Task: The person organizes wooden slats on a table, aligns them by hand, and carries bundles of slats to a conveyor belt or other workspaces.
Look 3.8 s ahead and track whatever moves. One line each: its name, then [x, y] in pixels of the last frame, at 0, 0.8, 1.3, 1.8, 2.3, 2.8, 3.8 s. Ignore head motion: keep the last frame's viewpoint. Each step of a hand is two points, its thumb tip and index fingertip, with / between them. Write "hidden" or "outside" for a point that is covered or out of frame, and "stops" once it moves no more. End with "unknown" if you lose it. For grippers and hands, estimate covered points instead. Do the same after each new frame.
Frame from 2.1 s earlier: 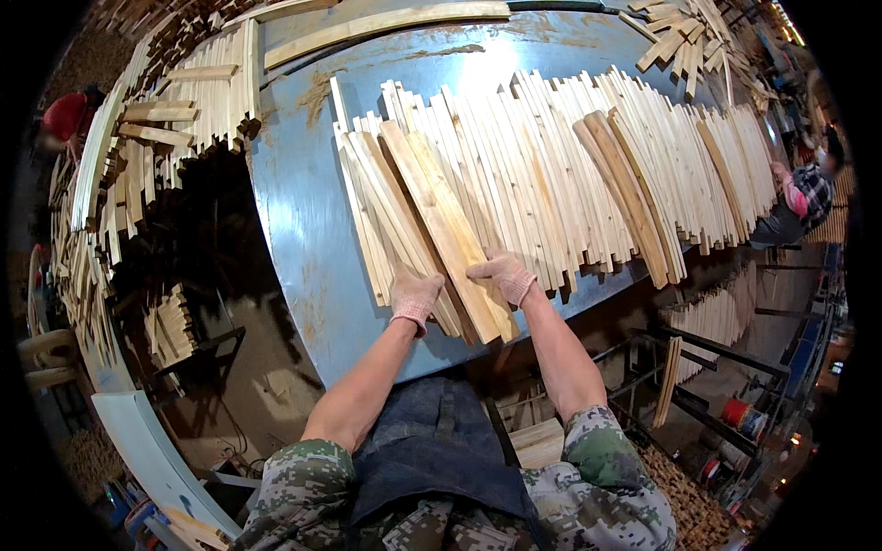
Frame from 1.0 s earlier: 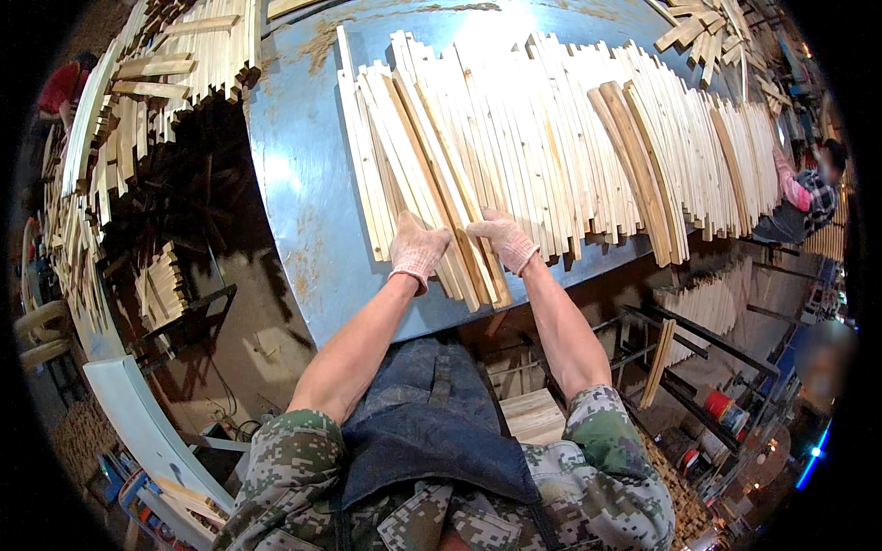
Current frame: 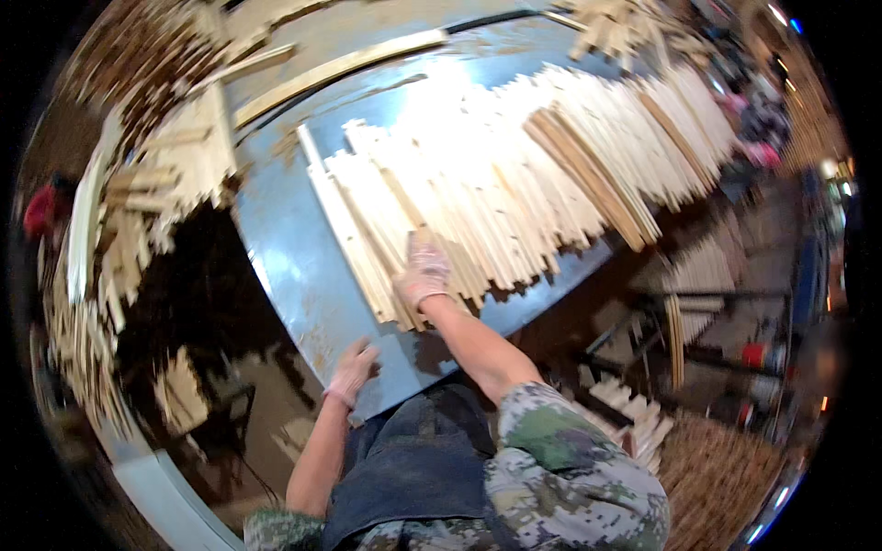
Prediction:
small bundle of wooden slats: [412, 237] [485, 400] [575, 436] [594, 430] [594, 431] [616, 425] [634, 437]
left hand: [376, 347]/[376, 341] [314, 335]/[318, 330] [370, 371]/[368, 359] [413, 412]/[405, 396] [397, 415]/[396, 397] [409, 430]/[405, 424] [416, 422]/[416, 417]
right hand: [401, 272]/[417, 231] [459, 424]/[511, 388] [557, 448]/[590, 425] [578, 445]/[603, 418] [573, 434]/[599, 403] [593, 429]/[620, 397] [581, 412]/[602, 381]

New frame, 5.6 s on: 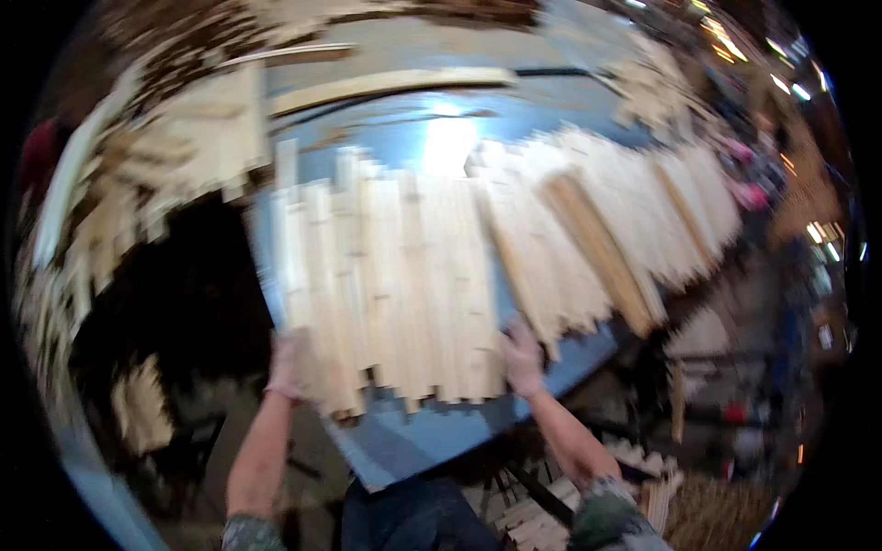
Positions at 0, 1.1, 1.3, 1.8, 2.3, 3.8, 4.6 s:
wide batch of pale wooden slats: [389, 289] [419, 419] [430, 425] [436, 442] [370, 548] hidden hidden
left hand: [306, 328]/[316, 324] [294, 410]/[294, 390] [300, 412]/[302, 392] [301, 438]/[302, 423] [351, 481]/[342, 455] outside outside
right hand: [501, 339]/[508, 322] [448, 424]/[451, 406] [447, 425]/[445, 407] [439, 432]/[440, 414] [523, 442]/[516, 421] [151, 513]/[154, 500] [134, 505]/[136, 491]

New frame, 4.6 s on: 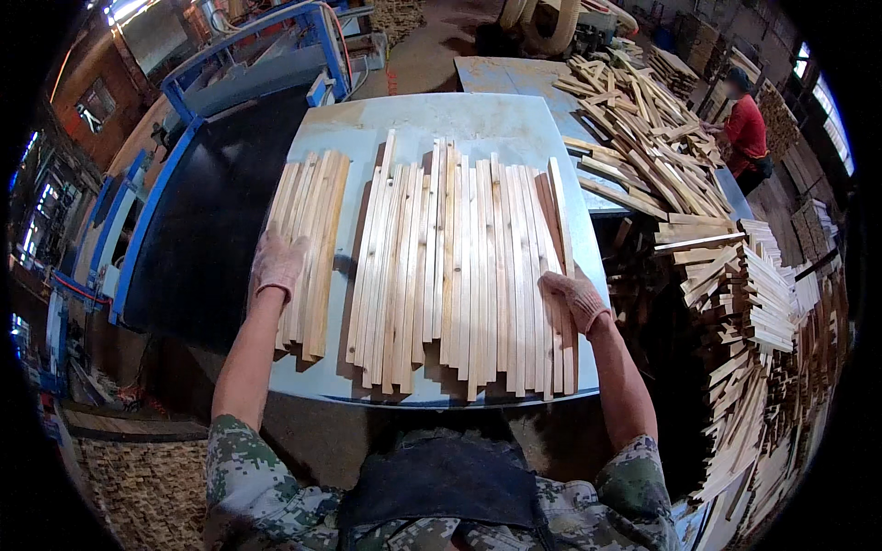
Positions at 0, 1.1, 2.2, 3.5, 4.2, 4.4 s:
narrow batch of tan wooden slats: [303, 251] [323, 265] [342, 270] hidden hidden hidden
left hand: [304, 237]/[273, 221] [313, 269]/[288, 261] [351, 283]/[320, 283] [696, 387]/[687, 383] [723, 348]/[718, 347] [740, 335]/[730, 333]
right hand: [549, 273]/[550, 271] [552, 262]/[571, 279] [539, 272]/[554, 282] [669, 418]/[664, 412] [650, 428]/[647, 430] [678, 410]/[678, 412]

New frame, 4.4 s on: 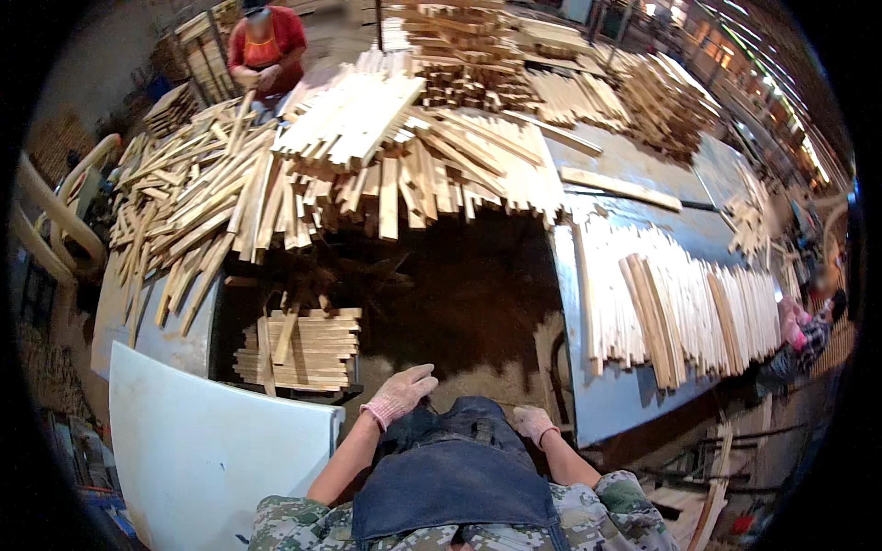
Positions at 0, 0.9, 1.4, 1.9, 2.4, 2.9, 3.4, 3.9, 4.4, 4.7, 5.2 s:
batch of whitish wooden slats: [351, 114] [354, 96] [360, 106] [362, 117] [366, 118] [366, 113] [368, 122] [380, 130] stops
left hand: [434, 380]/[428, 368] [291, 143]/[275, 145] [312, 140]/[296, 151] [319, 152]/[312, 173] [331, 139]/[331, 153] [327, 142]/[338, 153] [335, 143]/[344, 152] [340, 148]/[345, 159] [342, 175]/[351, 181] [333, 165]/[340, 169] [341, 168]/[346, 172]
right hand: [515, 419]/[518, 419] [410, 131]/[417, 129] [395, 120]/[411, 113] [401, 102]/[406, 106] [405, 105]/[410, 101] [404, 92]/[403, 102] [411, 108]/[408, 117] [433, 120]/[423, 134] [430, 128]/[425, 139] [426, 128]/[419, 142] [429, 121]/[421, 136]

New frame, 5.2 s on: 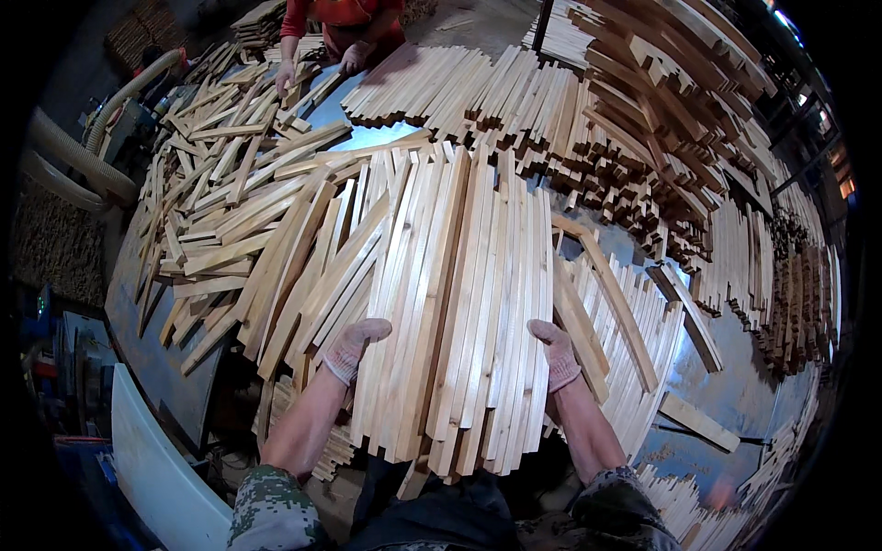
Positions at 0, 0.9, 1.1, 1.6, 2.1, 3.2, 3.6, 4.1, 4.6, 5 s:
batch of whitish wooden slats: [458, 306] [457, 303] [455, 303] [467, 313] [478, 328] [299, 508] [290, 549] [259, 547] [202, 545] outside
left hand: [387, 320]/[392, 328] [370, 302]/[388, 294] [366, 294]/[394, 295] [386, 322]/[418, 310] [395, 349]/[423, 337] outside/[288, 524] outside outside/[245, 545] outside/[194, 541] outside/[197, 545]
right hand: [535, 323]/[516, 314] [557, 315]/[531, 316] [549, 323]/[530, 323] [570, 333]/[550, 329] [568, 342]/[554, 342] [357, 456]/[363, 451] [280, 504]/[283, 501] [247, 517]/[254, 512] [195, 524]/[201, 526] [189, 542]/[194, 544]

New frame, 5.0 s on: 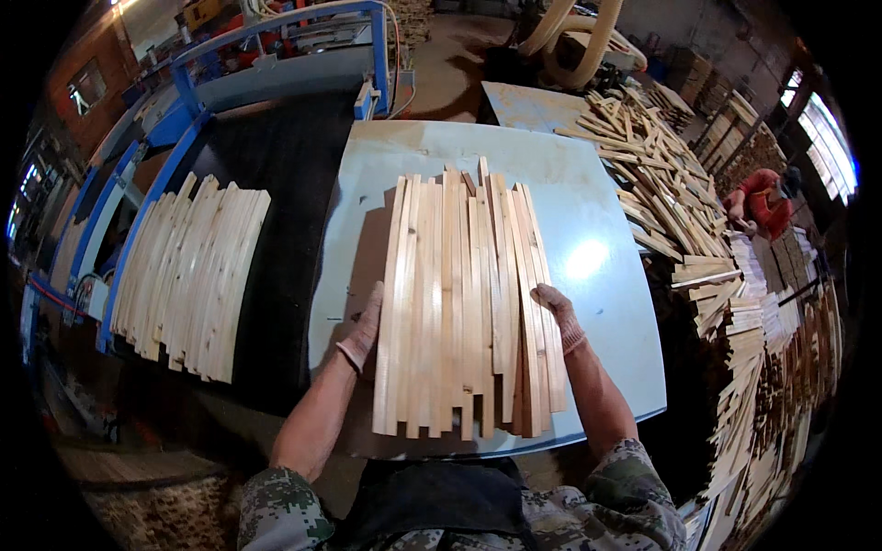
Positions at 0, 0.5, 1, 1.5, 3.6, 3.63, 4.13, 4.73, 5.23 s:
batch of whitish wooden slats: [462, 303] [445, 315] [457, 298] [418, 301] [264, 312] [265, 314] [251, 311] [227, 309] [215, 283]
left hand: [381, 280]/[413, 286] [357, 292]/[375, 306] [408, 313]/[409, 297] [360, 331]/[357, 296] [262, 352]/[253, 321] [263, 352]/[254, 322] [274, 348]/[265, 317] [221, 355]/[200, 327] [206, 320]/[187, 300]
right hand: [537, 284]/[538, 293] [523, 290]/[518, 296] [520, 288]/[524, 274] [493, 296]/[504, 257] [275, 299]/[301, 265] [276, 300]/[302, 266] [340, 310]/[363, 273] [239, 269]/[242, 242] [226, 206]/[229, 192]

